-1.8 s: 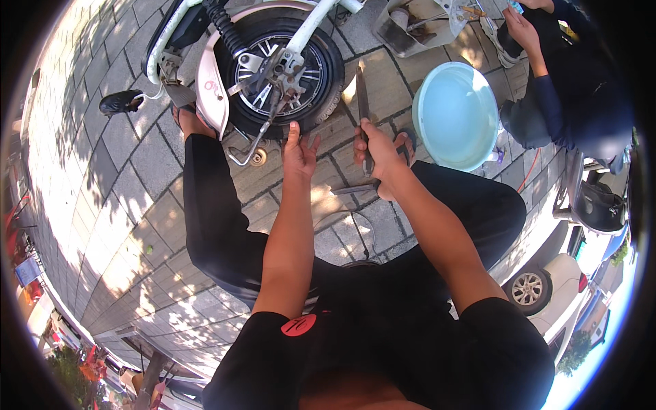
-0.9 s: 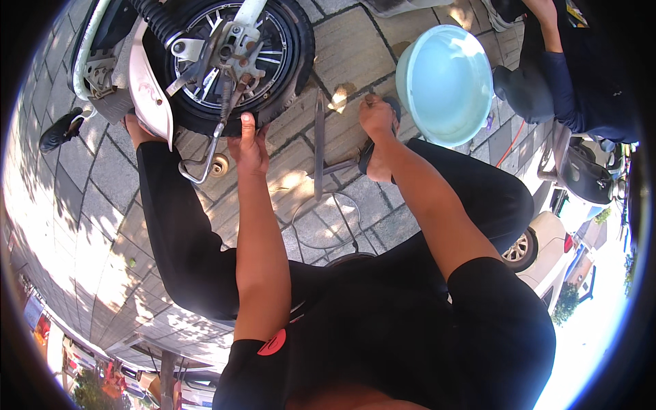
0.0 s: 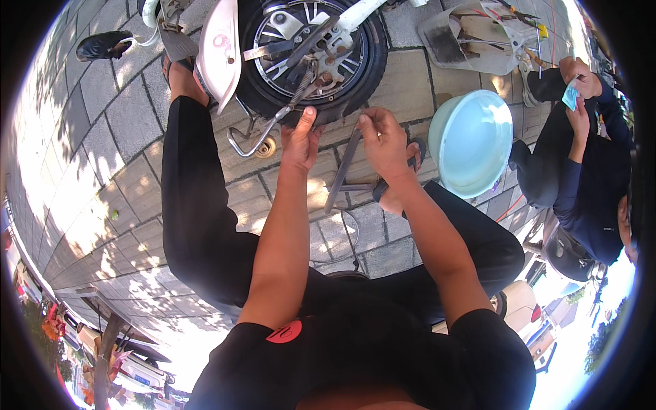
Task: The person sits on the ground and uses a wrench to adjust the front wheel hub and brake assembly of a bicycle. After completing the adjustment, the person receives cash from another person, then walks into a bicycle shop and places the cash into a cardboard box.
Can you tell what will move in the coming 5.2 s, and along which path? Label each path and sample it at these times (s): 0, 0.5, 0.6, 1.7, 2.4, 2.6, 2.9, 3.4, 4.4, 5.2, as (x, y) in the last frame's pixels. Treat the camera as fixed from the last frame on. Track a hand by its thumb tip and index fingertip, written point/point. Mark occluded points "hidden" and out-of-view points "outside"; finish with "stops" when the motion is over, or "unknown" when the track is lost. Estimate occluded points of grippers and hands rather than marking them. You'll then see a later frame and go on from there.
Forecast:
left hand: (312, 109)/(306, 96) (319, 109)/(312, 98) (319, 109)/(313, 97) (314, 108)/(310, 104) (347, 112)/(338, 100) (347, 115)/(341, 92) (359, 115)/(356, 85) (360, 116)/(359, 84) (365, 118)/(365, 83) (371, 117)/(367, 81)
right hand: (365, 119)/(367, 116) (338, 102)/(342, 96) (336, 102)/(340, 95) (372, 180)/(377, 180) (380, 115)/(378, 108) (370, 101)/(371, 94) (374, 96)/(375, 88) (373, 93)/(375, 84) (377, 80)/(383, 86) (378, 79)/(387, 94)

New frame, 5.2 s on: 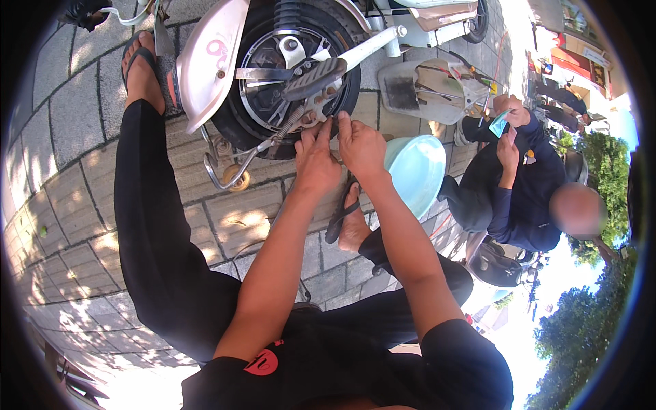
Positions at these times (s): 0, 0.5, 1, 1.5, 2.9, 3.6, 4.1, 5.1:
bunch of blue-green banknotes: (499, 124) (499, 124) (499, 124) (499, 124) (499, 124) (499, 124) (499, 124) (471, 240)
left hand: (327, 154)/(328, 119) (323, 156)/(323, 119) (324, 154)/(325, 117) (326, 157)/(326, 118) (340, 150)/(331, 116) (339, 146)/(329, 115) (273, 179)/(276, 156) (423, 188)/(394, 172)
right hand: (342, 120)/(345, 134) (337, 121)/(346, 131) (330, 122)/(340, 128) (337, 122)/(345, 126) (335, 114)/(342, 122) (327, 117)/(333, 119) (392, 153)/(389, 146) (445, 209)/(441, 193)

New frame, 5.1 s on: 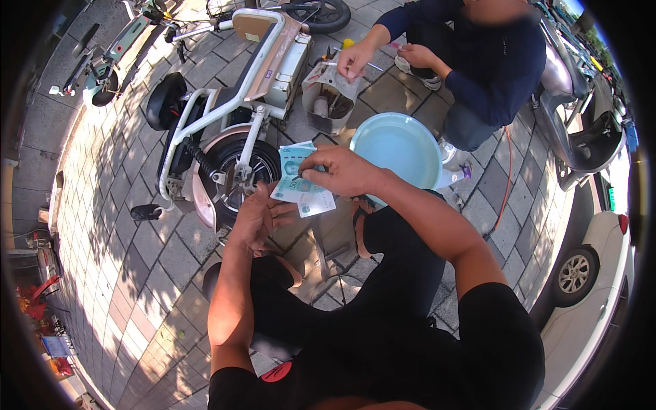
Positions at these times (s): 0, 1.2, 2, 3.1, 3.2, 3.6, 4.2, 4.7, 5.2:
bunch of blue-green banknotes: (301, 180) (266, 184) (261, 197) (192, 269) (149, 291) (46, 306) (33, 274) (24, 188) (43, 109)
left hand: (265, 184)/(283, 185) (263, 193)/(267, 188) (264, 200)/(268, 197) (221, 280)/(236, 283) (183, 298)/(201, 300) (60, 310)/(72, 304) (49, 283)/(55, 287) (33, 193)/(37, 197) (49, 113)/(53, 117)
right hand: (311, 175)/(307, 168) (353, 93)/(354, 93) (269, 178)/(267, 176) (221, 254)/(241, 252) (187, 268)/(210, 265) (71, 279)/(79, 279) (36, 267)/(44, 266) (32, 186)/(37, 185) (48, 106)/(50, 113)

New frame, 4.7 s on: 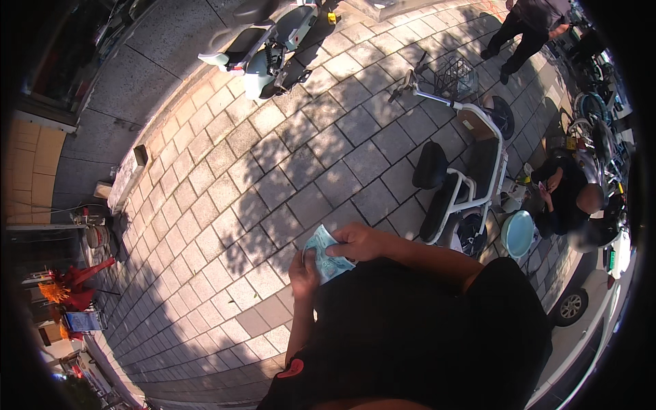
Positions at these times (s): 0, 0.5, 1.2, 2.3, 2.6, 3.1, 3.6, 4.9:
bunch of blue-green banknotes: (328, 254) (321, 133) (360, 19) outside outside outside outside outside
left hand: (312, 249)/(313, 251) (306, 124)/(305, 130) (352, 14)/(352, 19) outside outside outside outside outside
right hand: (333, 246)/(337, 242) (331, 122)/(334, 135) (369, 15)/(369, 21) outside outside outside outside outside

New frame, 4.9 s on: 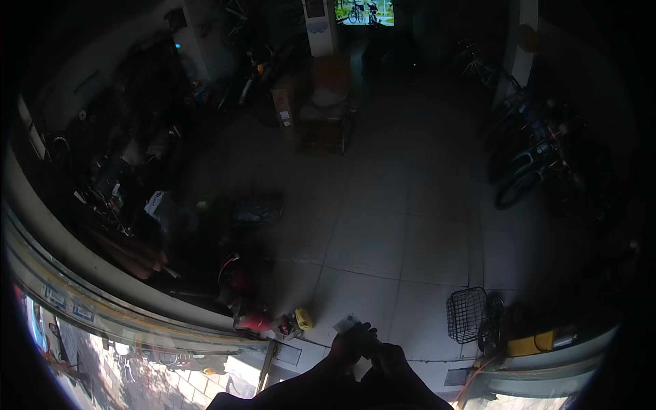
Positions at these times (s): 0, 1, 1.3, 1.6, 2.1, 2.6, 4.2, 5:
bunch of blue-green banknotes: (351, 330) (321, 244) (336, 129) (349, 164) (356, 127) (359, 111) (334, 64) hidden
left hand: (353, 328)/(364, 324) (308, 227)/(311, 233) (336, 128)/(336, 136) (352, 162)/(353, 167) (356, 124)/(361, 129) (359, 108)/(358, 112) (334, 63)/(335, 65) (343, 57)/(345, 58)
right hand: (370, 358)/(371, 359) (438, 209)/(439, 210) (429, 172)/(431, 172) (421, 134)/(423, 134) (415, 108)/(417, 108) (410, 97)/(413, 97) (360, 58)/(361, 59) (348, 45)/(350, 47)

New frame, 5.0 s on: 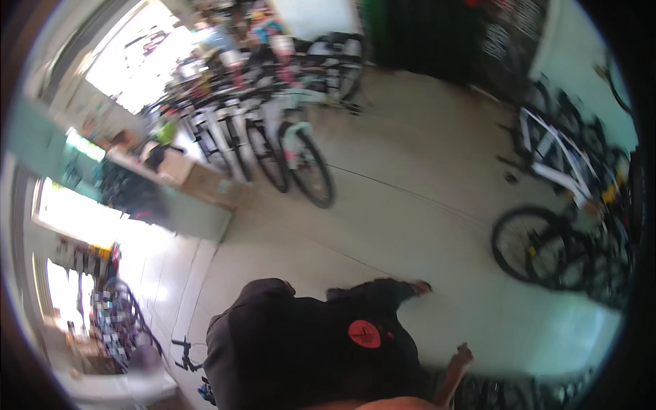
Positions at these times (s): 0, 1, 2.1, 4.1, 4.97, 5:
left hand: (292, 293)/(288, 298) (520, 291)/(518, 290) (603, 302)/(601, 301) unknown
right hand: (461, 346)/(452, 352) (530, 391)/(524, 392) unknown

